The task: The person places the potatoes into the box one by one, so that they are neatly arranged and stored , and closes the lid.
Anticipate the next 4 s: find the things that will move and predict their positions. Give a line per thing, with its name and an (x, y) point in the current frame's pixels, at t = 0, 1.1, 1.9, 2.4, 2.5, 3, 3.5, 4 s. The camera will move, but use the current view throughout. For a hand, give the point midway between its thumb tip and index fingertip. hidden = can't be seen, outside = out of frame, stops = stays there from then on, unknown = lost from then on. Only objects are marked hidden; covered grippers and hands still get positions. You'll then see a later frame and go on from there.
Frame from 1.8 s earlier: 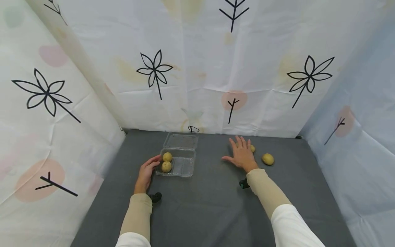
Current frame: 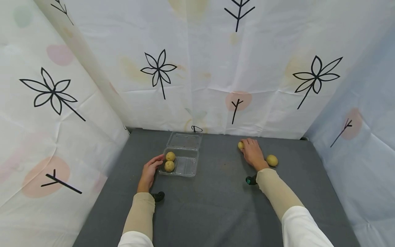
yellow potato: (241, 146) (234, 145) (224, 149) (218, 151) (216, 152) (210, 154) (201, 156) (191, 161)
right hand: (241, 145) (233, 145) (223, 149) (216, 152) (215, 153) (208, 155) (198, 158) (189, 161)

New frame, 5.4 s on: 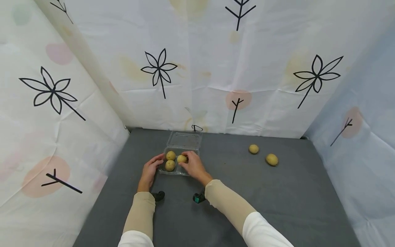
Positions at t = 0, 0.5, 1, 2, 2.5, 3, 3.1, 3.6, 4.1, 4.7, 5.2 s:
right hand: (179, 160) (179, 161) (179, 161) (187, 154) (193, 152) (199, 151) (201, 151) unknown

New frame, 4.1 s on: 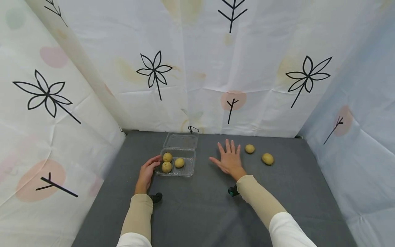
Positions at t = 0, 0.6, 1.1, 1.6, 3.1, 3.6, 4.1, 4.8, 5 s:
yellow potato: (250, 149) (250, 149) (250, 149) (250, 149) (246, 147) (240, 144) (234, 143) (225, 143) (222, 145)
right hand: (214, 151) (225, 148) (235, 146) (243, 146) (246, 146) (240, 143) (233, 142) (224, 143) (221, 145)

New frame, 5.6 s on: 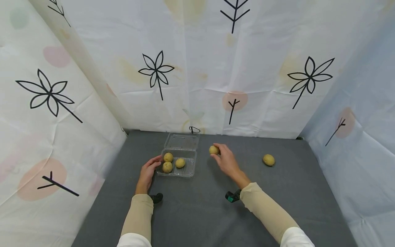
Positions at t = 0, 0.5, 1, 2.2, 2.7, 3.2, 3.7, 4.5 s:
yellow potato: (214, 150) (206, 156) (196, 160) (179, 167) stops
right hand: (212, 151) (203, 157) (193, 161) (176, 168) (176, 169) (177, 169) (176, 170) (185, 166)

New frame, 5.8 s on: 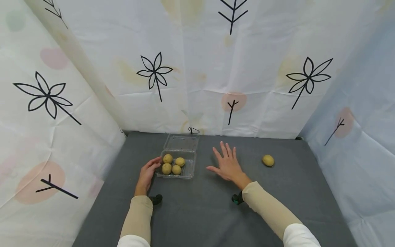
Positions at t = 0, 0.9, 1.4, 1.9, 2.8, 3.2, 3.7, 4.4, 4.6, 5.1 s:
yellow potato: (268, 161) (268, 161) (268, 161) (268, 161) (267, 159) (266, 159) (265, 160) (256, 153) (252, 153) (243, 152)

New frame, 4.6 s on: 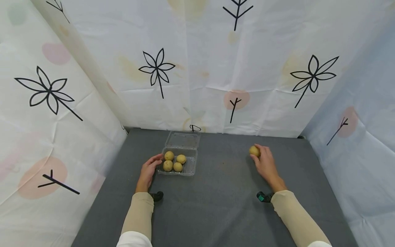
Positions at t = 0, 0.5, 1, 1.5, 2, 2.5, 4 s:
yellow potato: (254, 152) (245, 151) (234, 151) (222, 155) (209, 160) (199, 161) (187, 164)
right hand: (254, 151) (244, 150) (233, 151) (220, 155) (208, 160) (196, 162) (184, 163)

